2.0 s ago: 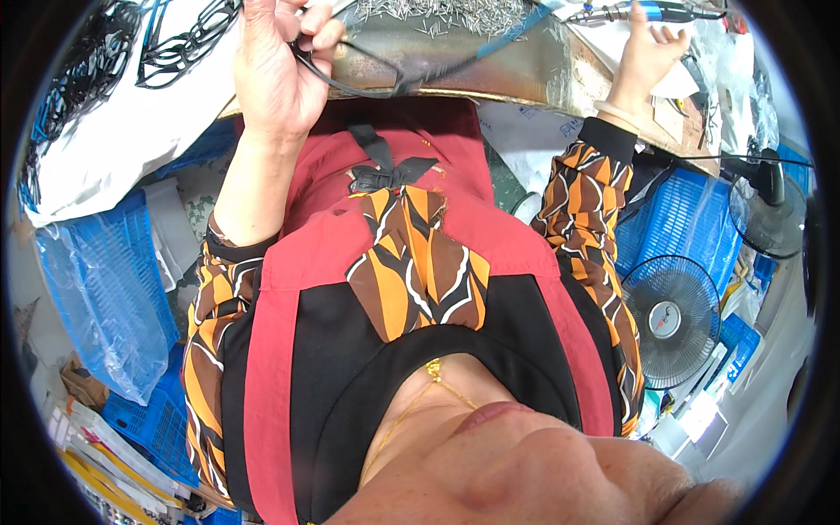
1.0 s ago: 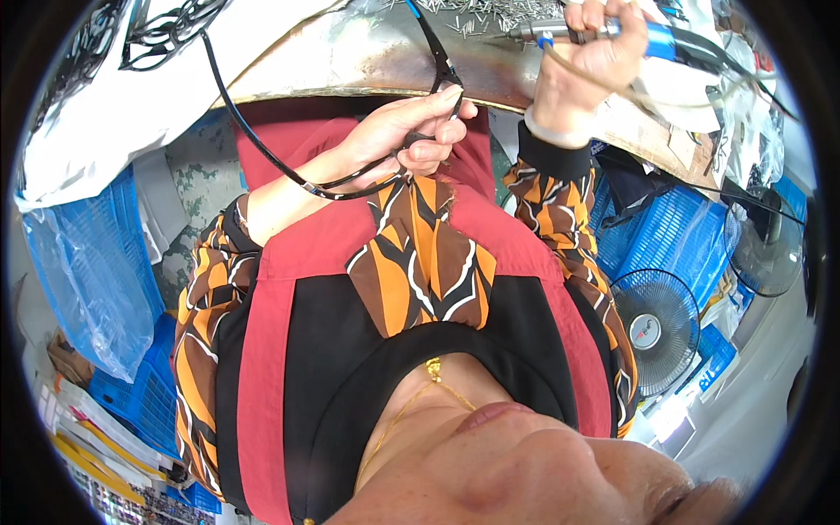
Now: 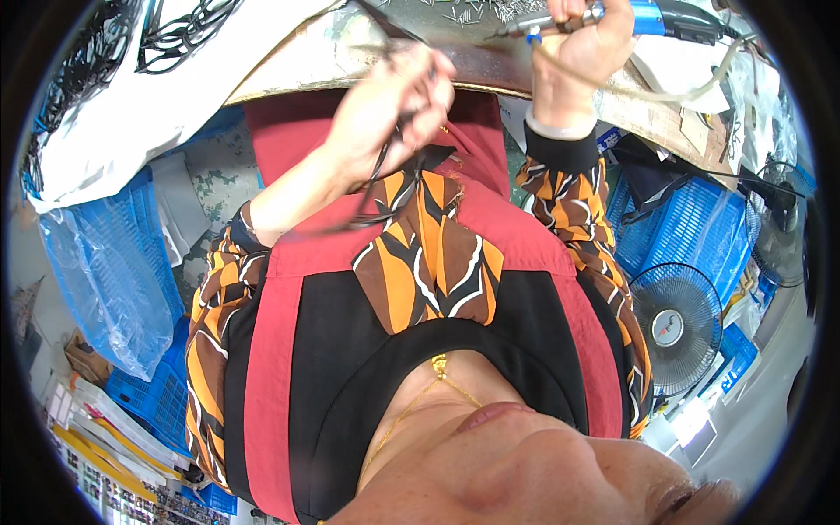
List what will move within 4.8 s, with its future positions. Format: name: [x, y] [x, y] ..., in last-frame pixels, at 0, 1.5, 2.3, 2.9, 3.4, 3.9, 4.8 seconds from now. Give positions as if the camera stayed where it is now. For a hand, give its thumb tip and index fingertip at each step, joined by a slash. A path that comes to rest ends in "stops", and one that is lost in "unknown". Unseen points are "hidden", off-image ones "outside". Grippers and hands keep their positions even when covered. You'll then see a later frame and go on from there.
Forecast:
blue and black electric screwdriver: [638, 18] outside outside outside [689, 30] stops
black glasses with blue temples: [396, 131] [375, 112] [377, 113] [374, 115] [165, 166] [179, 51] hidden
left hand: [416, 44]/[447, 65] [409, 107]/[406, 89] [413, 109]/[410, 92] [412, 101]/[406, 91] [225, 152]/[198, 151] [253, 13]/outside unknown
right hand: outside outside outside outside [674, 22]/[719, 41] unknown

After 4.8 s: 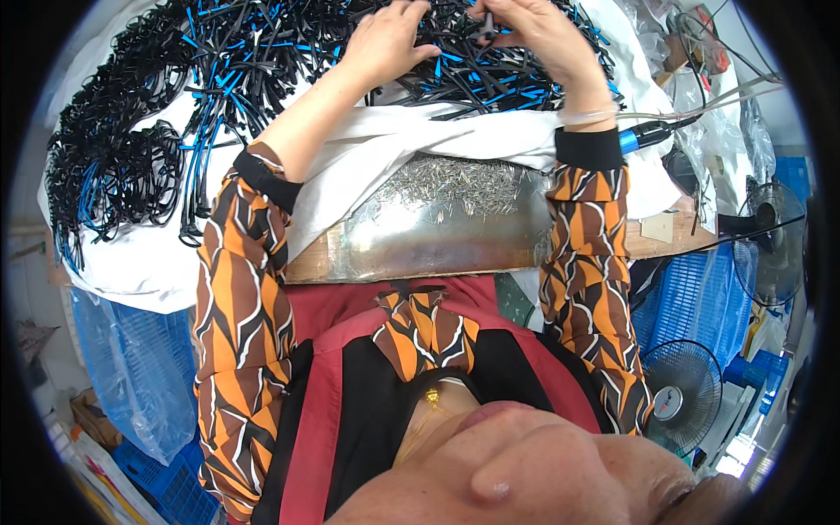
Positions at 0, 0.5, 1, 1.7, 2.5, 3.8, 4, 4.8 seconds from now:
black glasses frame: hidden hidden [332, 76] [358, 303] [395, 301] [394, 297] [391, 299] [400, 302]
black and blue temple arm: hidden hidden hidden [464, 291] [482, 205] [433, 294] [416, 282] [395, 284]
black and blue temple arm: hidden hidden hidden hidden [456, 212] [478, 204] [463, 213] [472, 226]
left hand: [436, 37]/[428, 5] outside outside [387, 298]/[347, 298] [411, 307]/[386, 315] [392, 246]/[435, 279] stops
right hand: outside outside outside [431, 340]/[428, 325] [438, 209]/[449, 194] [439, 199]/[447, 198] [434, 203]/[440, 199] [426, 203]/[430, 196]

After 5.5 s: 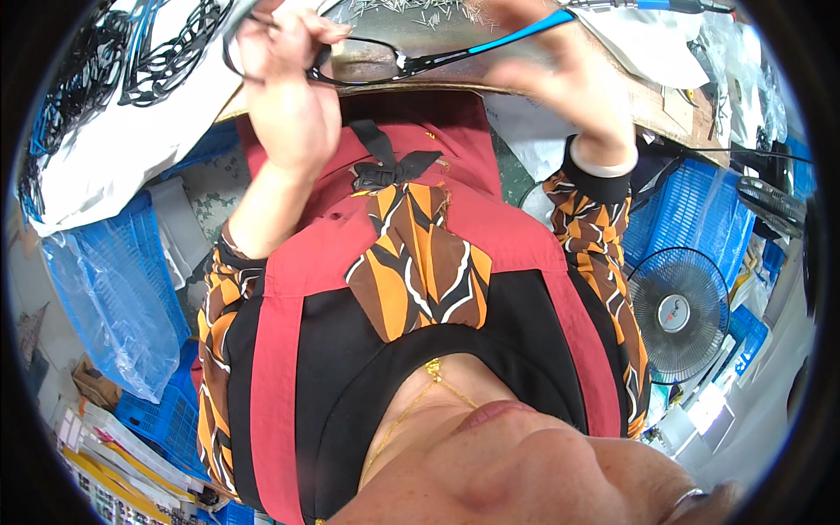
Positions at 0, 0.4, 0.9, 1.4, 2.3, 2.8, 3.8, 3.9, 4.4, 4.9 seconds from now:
blue and black electric screwdriver: [654, 4] [656, 0] outside [621, 30] [625, 43] [602, 36] outside outside outside [674, 25]
black glasses frame: [315, 63] [306, 71] [396, 152] [402, 143] [411, 147] [413, 145] [381, 126] [381, 124] [389, 131] [218, 173]
black and blue temple arm: [236, 26] [245, 81] [259, 137] [251, 125] [250, 138] [249, 137] [465, 223] [463, 220] [476, 207] hidden
black and blue temple arm: [496, 43] [488, 100] [409, 28] [398, 35] [404, 35] [404, 37] [500, 101] [501, 100] [495, 114] [248, 23]
left hand: [282, 21]/outside outside [432, 89]/[452, 115] [428, 79]/[451, 105] [432, 80]/[460, 111] [433, 78]/[465, 110] [412, 119]/[413, 105] [411, 119]/[411, 103] [415, 120]/[413, 111] [307, 185]/[236, 135]
right hand: [496, 42]/outside outside outside outside [594, 13]/outside [543, 4]/outside outside outside outside [661, 3]/outside

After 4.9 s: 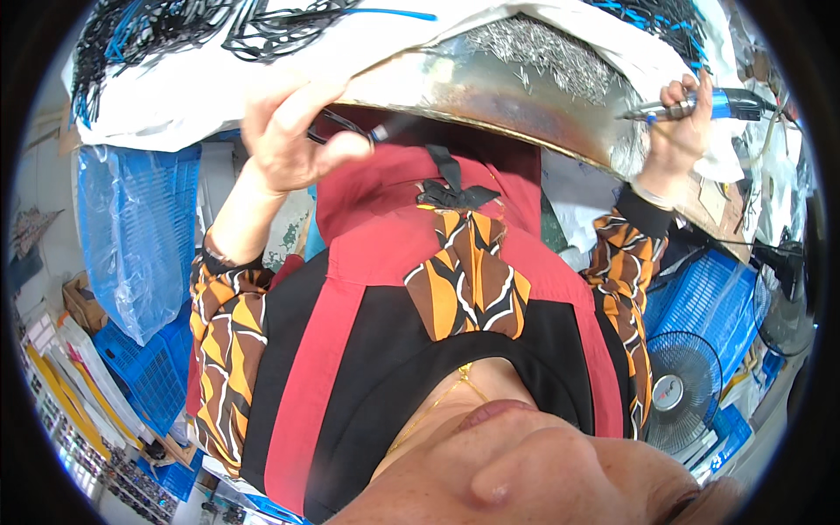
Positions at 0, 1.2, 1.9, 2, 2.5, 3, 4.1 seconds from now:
stack of assembled black and blue glasses: [286, 29] [287, 44] outside stops
black glasses frame: [308, 121] [317, 65] hidden hidden hidden hidden hidden
left hand: [377, 159]/[338, 94] [306, 92]/[290, 54] outside/[117, 1] unknown
right hand: [703, 80]/[696, 72] [599, 47]/[608, 23] [560, 27]/[557, 6] [571, 4]/outside unknown

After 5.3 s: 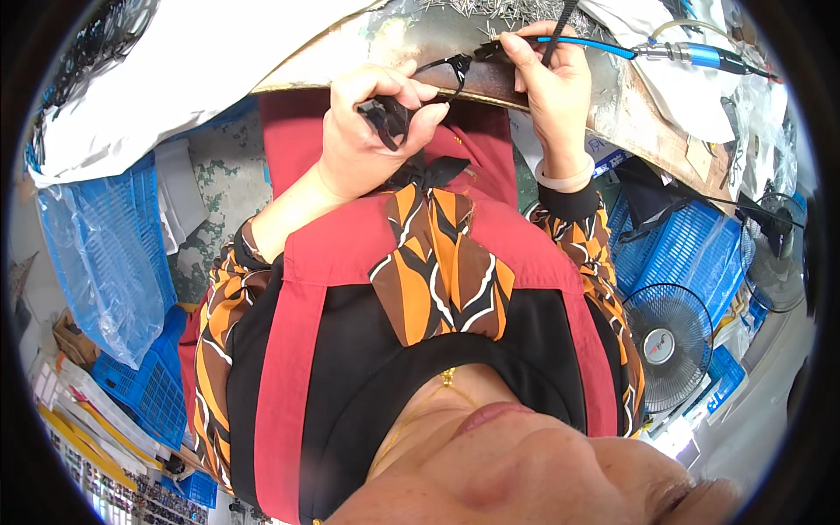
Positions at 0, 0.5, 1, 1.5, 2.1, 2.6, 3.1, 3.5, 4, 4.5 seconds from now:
black glasses frame: [413, 102] [422, 121] [366, 110] [419, 128] [352, 65] [366, 65] [410, 126] [418, 128] [420, 127] [372, 44]
black and blue temple arm: [564, 39] [546, 35] [565, 136] [470, 112] [355, 69] [422, 85] [445, 117] [460, 104] [450, 105] hidden
black and blue temple arm: [559, 29] [525, 39] [555, 58] [565, 40] hidden hidden hidden hidden hidden hidden
black and blue temple arm: hidden hidden hidden hidden hidden hidden [548, 29] [519, 29] [487, 42] [556, 68]
left hand: [439, 109]/[390, 84] [441, 132]/[404, 130] outside/[437, 29] [431, 58]/[482, 111] outside/[415, 20] outside/[423, 17] [426, 56]/[478, 119] [424, 58]/[483, 113] [420, 54]/[481, 106] outside
right hand: [499, 37]/[510, 31] [488, 25]/[486, 27] [582, 20]/[565, 17] [497, 36]/[505, 24] unknown

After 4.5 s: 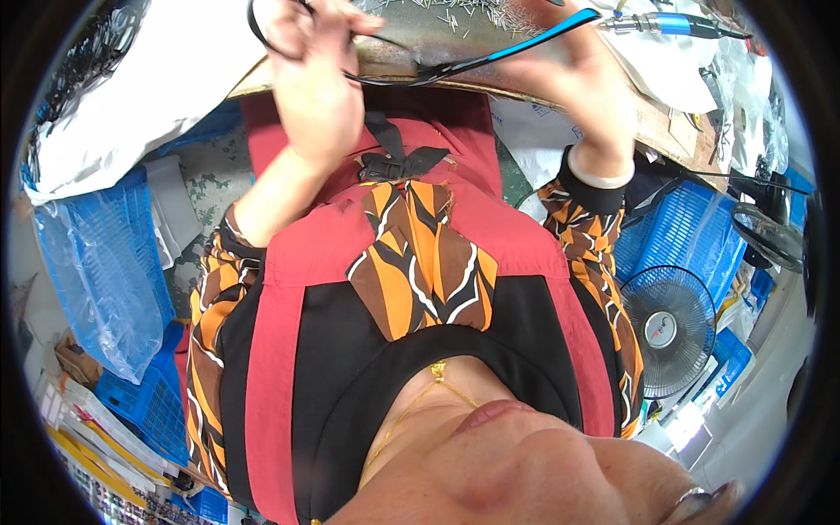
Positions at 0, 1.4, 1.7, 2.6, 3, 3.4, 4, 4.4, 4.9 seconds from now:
blue and black electric screwdriver: [672, 24] [624, 26] [602, 25] [610, 10] [614, 4] [609, 8] outside outside [657, 25]
black glasses frame: [335, 46] [411, 133] [413, 132] [373, 94] [382, 131] [382, 132] [381, 131] [383, 135] [275, 110]
black and blue temple arm: hidden [270, 110] [267, 110] [459, 173] [457, 197] [459, 199] [459, 200] [466, 193] hidden
black and blue temple arm: [514, 50] [377, 32] [379, 33] [490, 97] [494, 107] [497, 105] [497, 105] [493, 109] hidden
left hand: [313, 4]/outside [434, 69]/[464, 104] [431, 69]/[459, 103] [391, 73]/[396, 60] [419, 125]/[418, 111] [418, 125]/[416, 113] [418, 127]/[417, 113] [415, 126]/[411, 123] [317, 82]/[267, 44]
right hand: [520, 43]/outside outside outside outside outside outside outside outside [630, 11]/outside

